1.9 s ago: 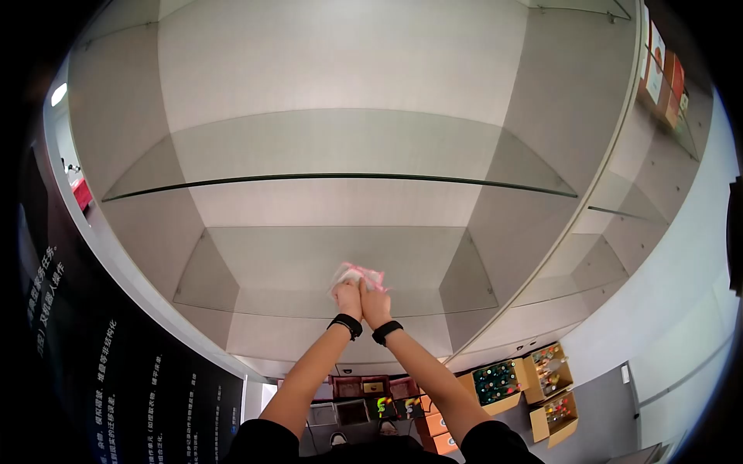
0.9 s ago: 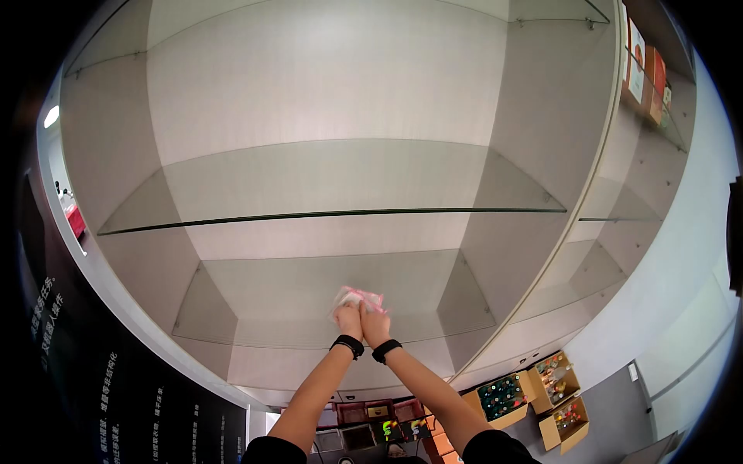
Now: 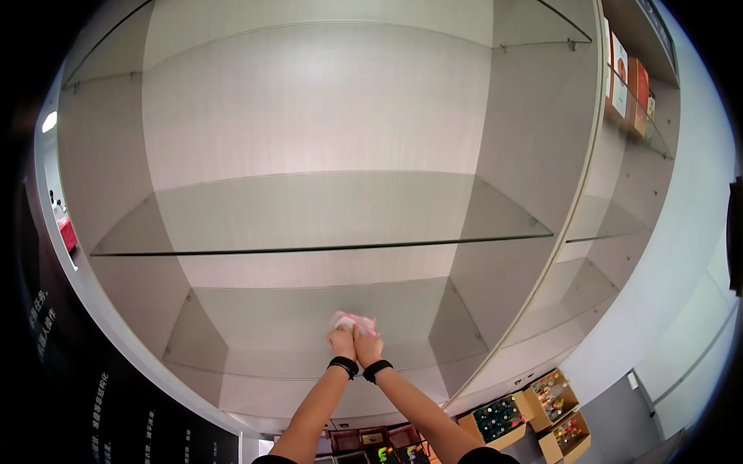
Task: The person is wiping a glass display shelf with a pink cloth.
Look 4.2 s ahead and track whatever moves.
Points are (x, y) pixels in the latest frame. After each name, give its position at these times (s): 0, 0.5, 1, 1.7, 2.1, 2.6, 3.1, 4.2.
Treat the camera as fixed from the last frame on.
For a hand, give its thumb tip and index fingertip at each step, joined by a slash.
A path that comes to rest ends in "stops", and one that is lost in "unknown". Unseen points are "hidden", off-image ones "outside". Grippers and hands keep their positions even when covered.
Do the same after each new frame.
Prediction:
pink and white cloth: (353, 324) (363, 352) (364, 326) (373, 345) (375, 331) (381, 344) stops
left hand: (346, 337)/(343, 330) (351, 370)/(359, 354) (357, 337)/(354, 339) (362, 363)/(369, 347) (370, 337)/(364, 341) (371, 357)/(366, 350) stops
right hand: (361, 338)/(358, 321) (369, 369)/(368, 350) (368, 342)/(369, 324) (381, 363)/(379, 343) (380, 348)/(381, 331) (385, 364)/(387, 345) stops

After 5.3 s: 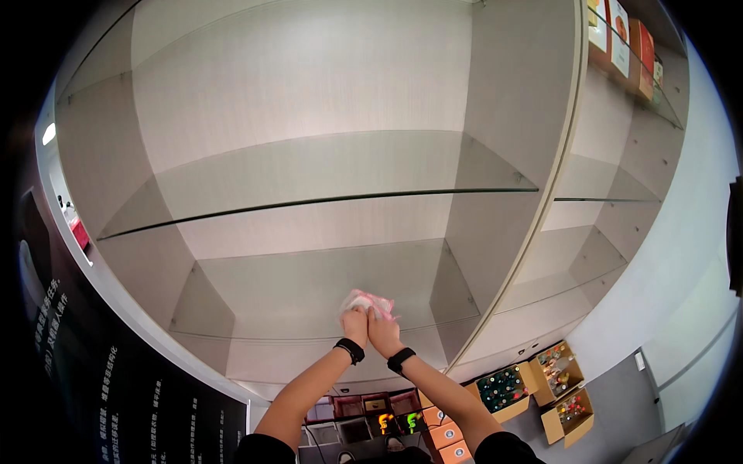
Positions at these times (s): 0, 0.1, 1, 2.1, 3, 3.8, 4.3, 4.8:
left hand: (359, 315)/(356, 312) (359, 315)/(356, 311) (360, 310)/(355, 307) (357, 303)/(353, 300) stops

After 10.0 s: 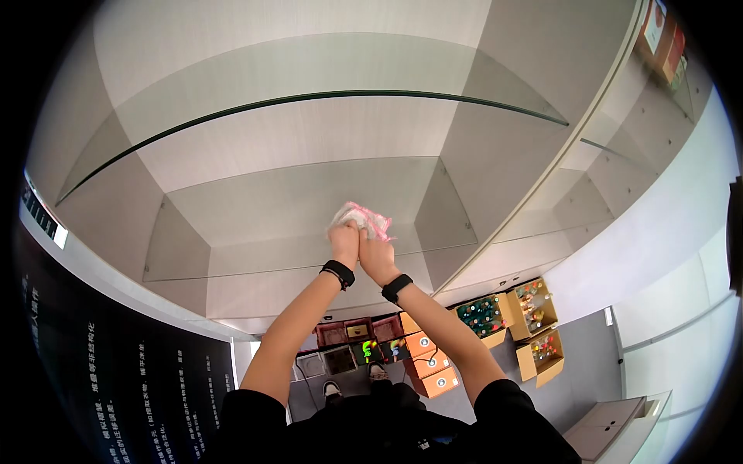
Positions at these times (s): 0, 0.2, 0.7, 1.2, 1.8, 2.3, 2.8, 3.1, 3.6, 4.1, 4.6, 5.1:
pink and white cloth: (361, 219) (360, 217) (360, 217) (359, 221) (358, 209) (377, 204) (382, 219) (388, 203) (394, 213) (398, 207) stops
left hand: (355, 230)/(347, 227) (356, 229)/(347, 226) (358, 228)/(345, 226) (352, 227)/(349, 225) (356, 222)/(352, 219) (369, 215)/(366, 212) (376, 237)/(375, 228) (384, 208)/(380, 205) (387, 226)/(386, 219) (392, 215)/(386, 213) (395, 211)/(393, 206) (392, 217)/(388, 209)
right hand: (364, 244)/(369, 228) (365, 242)/(369, 227) (365, 243)/(367, 225) (367, 241)/(365, 226) (364, 228)/(365, 221) (380, 221)/(382, 214) (390, 238)/(391, 225) (390, 221)/(396, 206) (396, 233)/(402, 215) (400, 227)/(407, 209) (405, 216)/(410, 206) (406, 223)/(410, 208)

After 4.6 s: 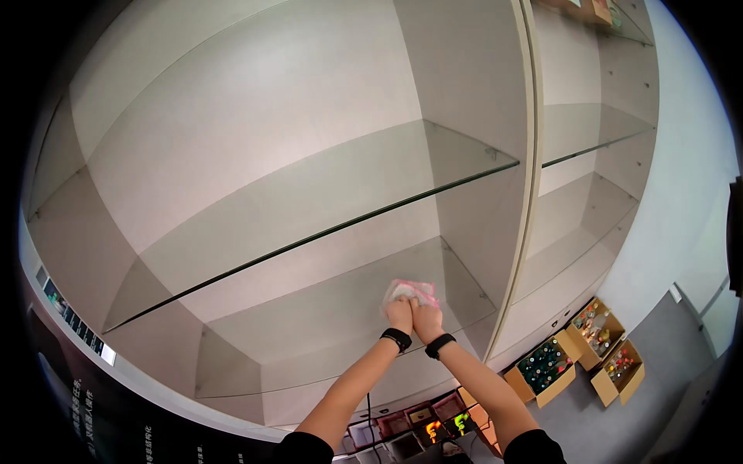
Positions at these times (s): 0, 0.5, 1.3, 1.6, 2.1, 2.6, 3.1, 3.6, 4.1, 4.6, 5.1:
pink and white cloth: (410, 292) (409, 297) (410, 294) (410, 292) (411, 295) (419, 282) (439, 274) (447, 281) (437, 245) (464, 277) (495, 423)
left hand: (407, 304)/(404, 300) (405, 310)/(400, 304) (404, 308)/(399, 301) (406, 307)/(399, 301) (407, 311)/(403, 306) (413, 289)/(408, 288) (435, 286)/(429, 285) (443, 299)/(438, 293) (436, 251)/(432, 250) (456, 287)/(453, 286) (486, 432)/(480, 432)
right hand: (414, 307)/(417, 296) (417, 313)/(418, 298) (417, 313)/(419, 297) (416, 316)/(420, 296) (420, 322)/(421, 298) (423, 304)/(430, 285) (436, 299)/(439, 282) (455, 309)/(452, 294) (447, 260)/(450, 244) (468, 301)/(467, 290) (506, 445)/(508, 430)

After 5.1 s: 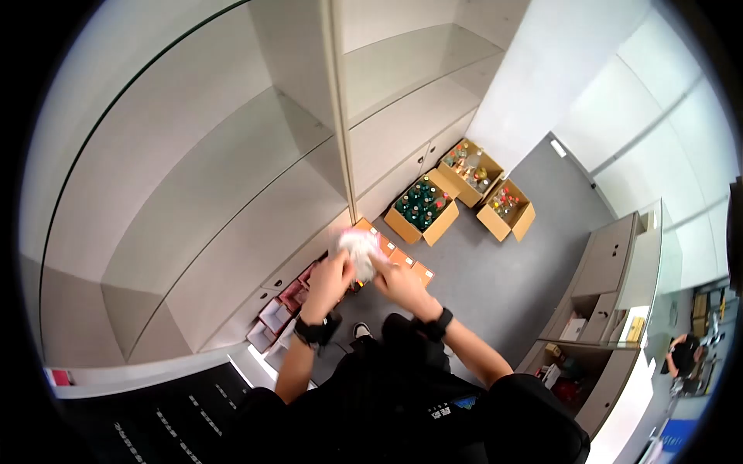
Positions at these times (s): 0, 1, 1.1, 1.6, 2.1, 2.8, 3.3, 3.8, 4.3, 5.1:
pink and white cloth: (358, 249) (532, 194) (528, 180) (499, 129) outside outside outside outside outside outside
left hand: (352, 262)/(345, 263) (530, 202)/(526, 200) (525, 188)/(521, 187) (505, 136)/(500, 135) outside outside outside outside outside outside
right hand: (381, 273)/(375, 255) (545, 213)/(540, 203) (543, 198)/(537, 191) (519, 144)/(514, 141) outside outside outside outside outside outside

